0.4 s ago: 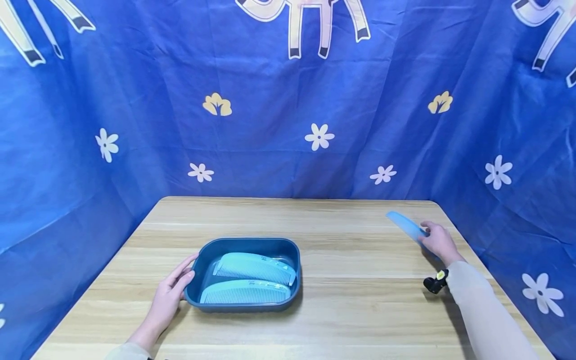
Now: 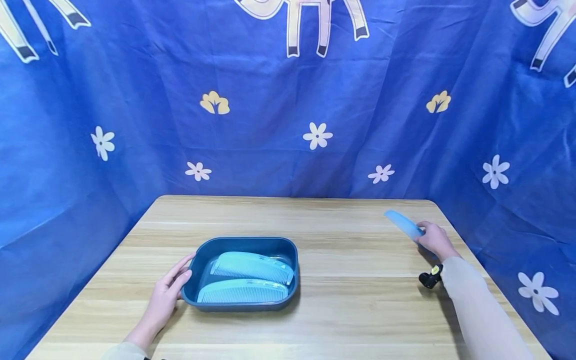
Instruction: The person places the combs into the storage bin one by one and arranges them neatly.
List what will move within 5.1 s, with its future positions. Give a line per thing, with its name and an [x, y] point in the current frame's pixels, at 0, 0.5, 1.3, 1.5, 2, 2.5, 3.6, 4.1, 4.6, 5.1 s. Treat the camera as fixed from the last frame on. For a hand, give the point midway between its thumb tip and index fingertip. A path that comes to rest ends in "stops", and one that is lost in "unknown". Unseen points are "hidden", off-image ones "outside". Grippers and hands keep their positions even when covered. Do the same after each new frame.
light blue comb: [414, 231] [411, 231] [403, 227] [400, 226] [389, 224] [370, 217] [337, 219] [318, 226] [294, 235] [272, 238]
right hand: [403, 233] [400, 230] [395, 222] [392, 221] [380, 220] [361, 215] [328, 218] [310, 224] [286, 233] [264, 237]

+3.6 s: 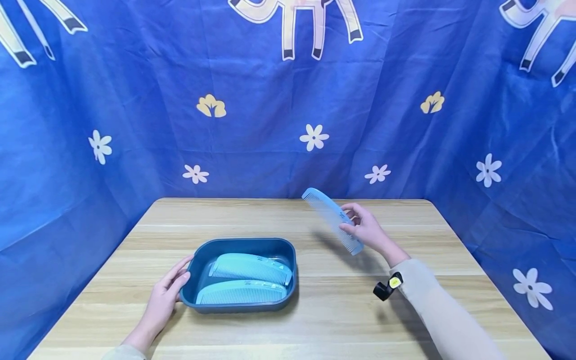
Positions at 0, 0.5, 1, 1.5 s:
light blue comb: [334, 219] [315, 225] [292, 234] [270, 238]
right hand: [326, 218] [307, 224] [283, 233] [261, 238]

